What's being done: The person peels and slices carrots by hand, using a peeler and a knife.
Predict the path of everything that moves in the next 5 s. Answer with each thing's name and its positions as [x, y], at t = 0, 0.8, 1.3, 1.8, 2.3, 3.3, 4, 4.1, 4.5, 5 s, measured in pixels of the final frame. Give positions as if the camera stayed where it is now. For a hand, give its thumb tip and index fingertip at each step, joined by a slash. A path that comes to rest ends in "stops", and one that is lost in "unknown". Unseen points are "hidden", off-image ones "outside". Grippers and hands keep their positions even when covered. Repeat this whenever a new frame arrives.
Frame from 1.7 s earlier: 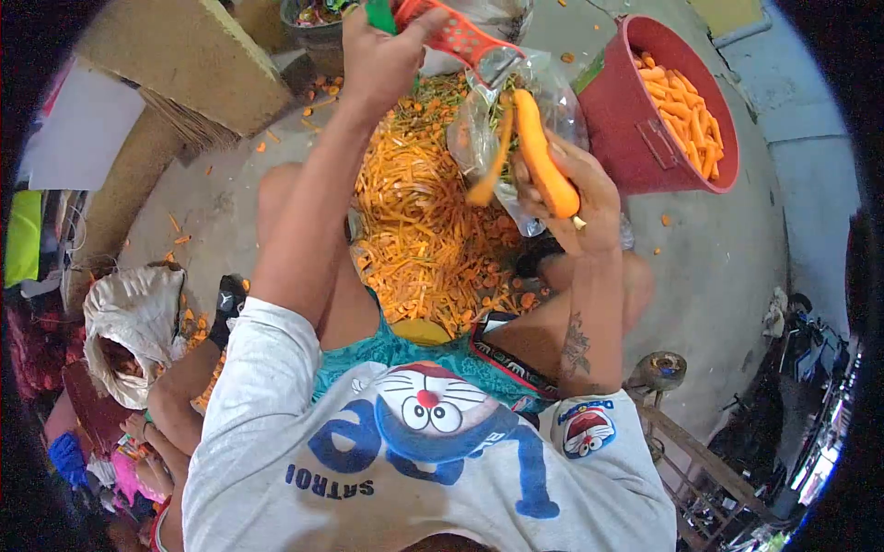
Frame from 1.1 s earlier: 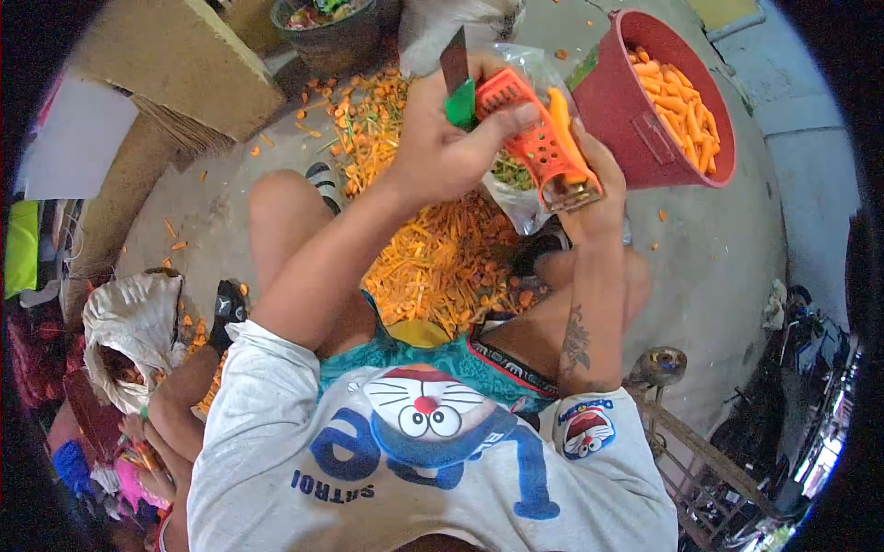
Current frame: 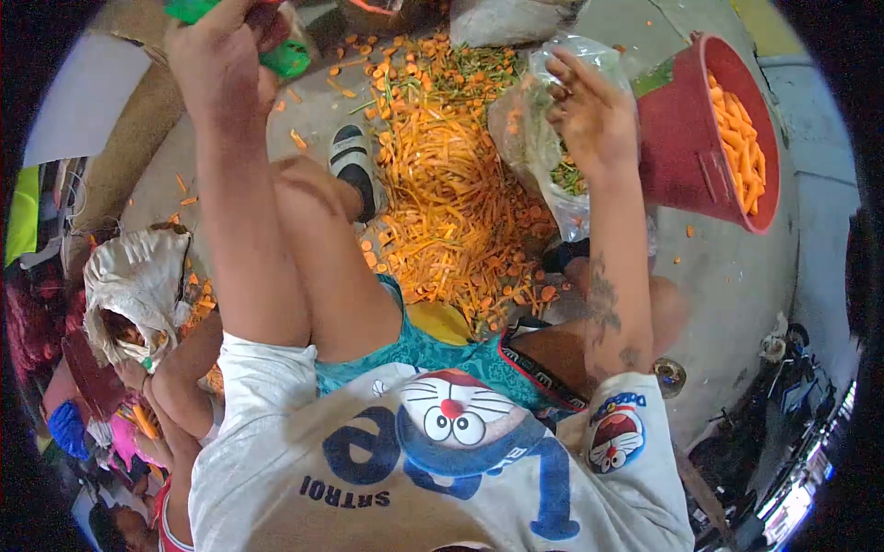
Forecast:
orange plastic peeler: [274, 19] hidden hidden outside [274, 1] [574, 15] [612, 105] [569, 55] [553, 195] [573, 207]
green-handled knife: [193, 10] hidden hidden hidden hidden outside [537, 39] [489, 8] [594, 133] [608, 153]
slender curved carrot: hidden hidden hidden hidden [425, 32] [656, 196] [653, 226] [652, 204] [653, 195] [641, 216]
left hand: outside outside outside outside outside outside [620, 94]/[608, 76] [580, 48]/[565, 35] [579, 148]/[577, 126] [586, 165]/[586, 137]
right hand: [582, 67]/[557, 51] [436, 26]/[435, 36] [443, 34]/[430, 33] [445, 34]/[443, 23] [424, 34]/[430, 31] [684, 199]/[645, 145] [683, 209]/[648, 181] [683, 209]/[647, 179] [679, 203]/[644, 171] [670, 192]/[646, 177]

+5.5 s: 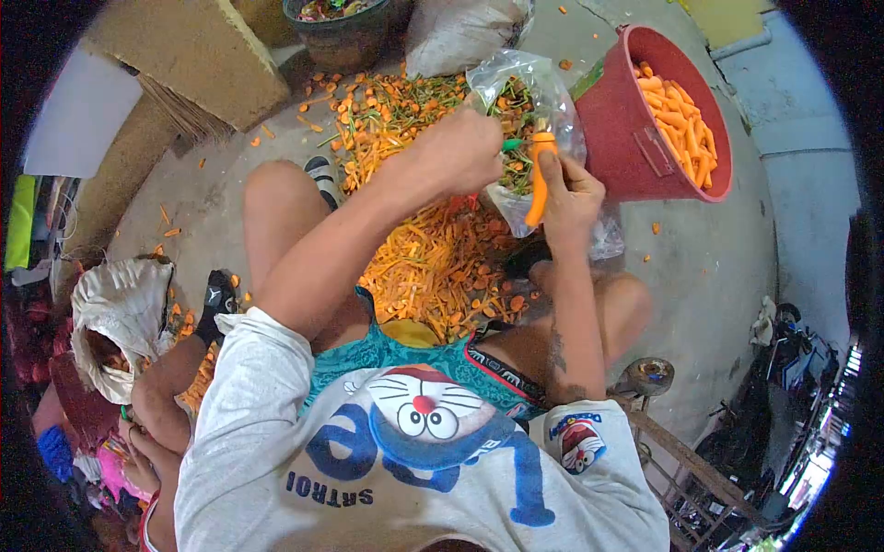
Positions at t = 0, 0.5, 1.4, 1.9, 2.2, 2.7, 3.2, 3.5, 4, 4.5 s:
orange plastic peeler: [472, 201] [453, 151] [373, 106] [372, 106] [370, 94] [406, 65] [532, 124] [503, 71] [540, 113] [483, 52]
green-handled knife: [517, 144] [496, 78] [395, 42] [390, 41] [386, 35] [395, 21] [487, 57] [453, 33] [487, 49] [423, 25]
slender curved carrot: [540, 179] [697, 99] hidden hidden hidden hidden hidden hidden hidden hidden
thick tapered carrot: hidden hidden hidden hidden hidden [505, 124] [551, 158] [562, 150] [571, 162] [559, 152]
left hand: [487, 158]/[482, 148] [473, 97]/[464, 86] [376, 61]/[372, 55] [373, 62]/[368, 54] [369, 58]/[364, 49] [400, 41]/[393, 32] [530, 84]/[523, 82] [504, 54]/[498, 53] [535, 83]/[524, 74] [496, 46]/[488, 44]
right hand: [540, 158]/[538, 158] [707, 116]/[684, 96] [503, 133]/[506, 140] [494, 148]/[501, 155] [507, 154]/[528, 141] [510, 140]/[512, 143] [569, 128]/[539, 114] [579, 135]/[548, 124] [585, 134]/[555, 124] [580, 137]/[547, 123]

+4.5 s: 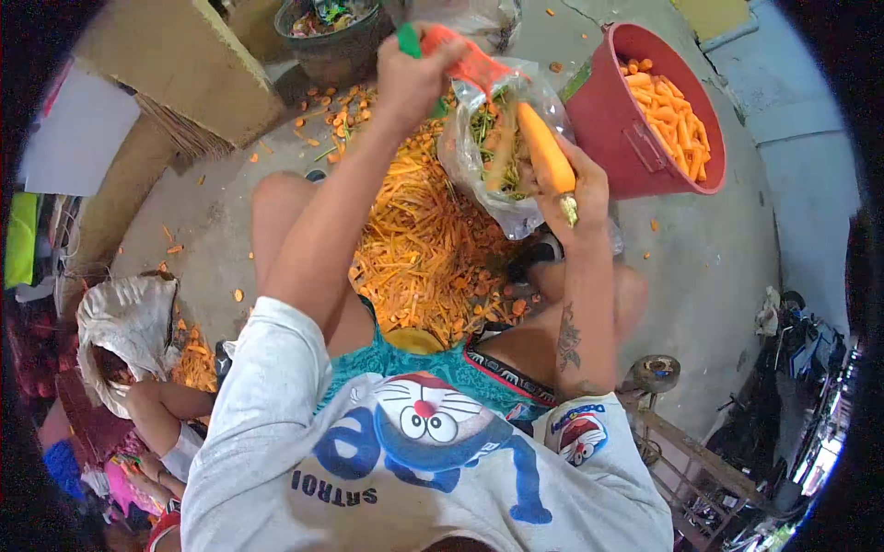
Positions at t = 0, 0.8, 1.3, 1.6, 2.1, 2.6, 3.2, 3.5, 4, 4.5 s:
orange plastic peeler: [467, 59] [532, 149] [473, 65] [506, 105] [470, 63] [539, 159] [438, 188] [445, 155] [486, 186] [421, 167]
green-handled knife: [407, 36] [480, 93] [408, 36] [442, 58] [405, 39] [484, 106] [483, 131] [461, 94] [516, 135] [451, 106]
thick tapered carrot: [547, 152] [559, 167] [544, 163] [550, 171] [552, 159] [562, 168] [543, 168] [596, 139] [547, 145] [659, 116]
left hand: [479, 52]/[472, 51] [519, 98]/[508, 86] [480, 56]/[472, 52] [503, 79]/[493, 73] [477, 52]/[466, 47] [520, 108]/[512, 96] [468, 145]/[467, 129] [456, 119]/[449, 105] [484, 144]/[478, 131] [435, 130]/[423, 122]
right hand: [567, 136]/[534, 124] [565, 135]/[534, 125] [560, 147]/[525, 126] [564, 145]/[535, 130] [568, 148]/[532, 128] [570, 150]/[539, 136] [529, 161]/[539, 153] [632, 147]/[594, 119] [542, 139]/[528, 148] [678, 113]/[644, 98]

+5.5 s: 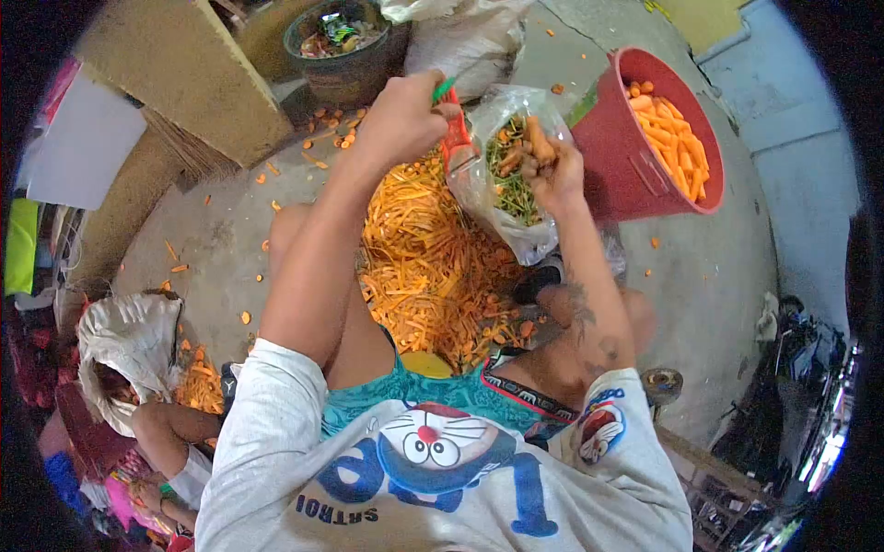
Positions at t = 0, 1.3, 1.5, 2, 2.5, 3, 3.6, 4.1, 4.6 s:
orange plastic peeler: [454, 131] [490, 90] [541, 156] [493, 97] [550, 174] [520, 131] [537, 164] [544, 170] [483, 94]
green-handled knife: [446, 86] [427, 58] [494, 104] [424, 67] [495, 126] [465, 91] [479, 121] [486, 124] [412, 70]
straight blunt carrot: [539, 141] [573, 186] [579, 191] [574, 191] [579, 190] [573, 200] [574, 186] [573, 199] [565, 194]
left hand: [451, 109]/[439, 100] [496, 83]/[488, 79] [532, 119]/[524, 110] [489, 84]/[482, 78] [531, 129]/[523, 119] [520, 122]/[512, 111] [518, 119]/[509, 110] [534, 140]/[527, 128] [476, 86]/[467, 77]
right hand: [548, 137]/[531, 137] [582, 170]/[552, 157] [586, 164]/[558, 145] [583, 172]/[553, 150] [586, 167]/[554, 148] [583, 170]/[556, 158] [585, 169]/[555, 157] [589, 170]/[564, 163] [578, 178]/[549, 167]

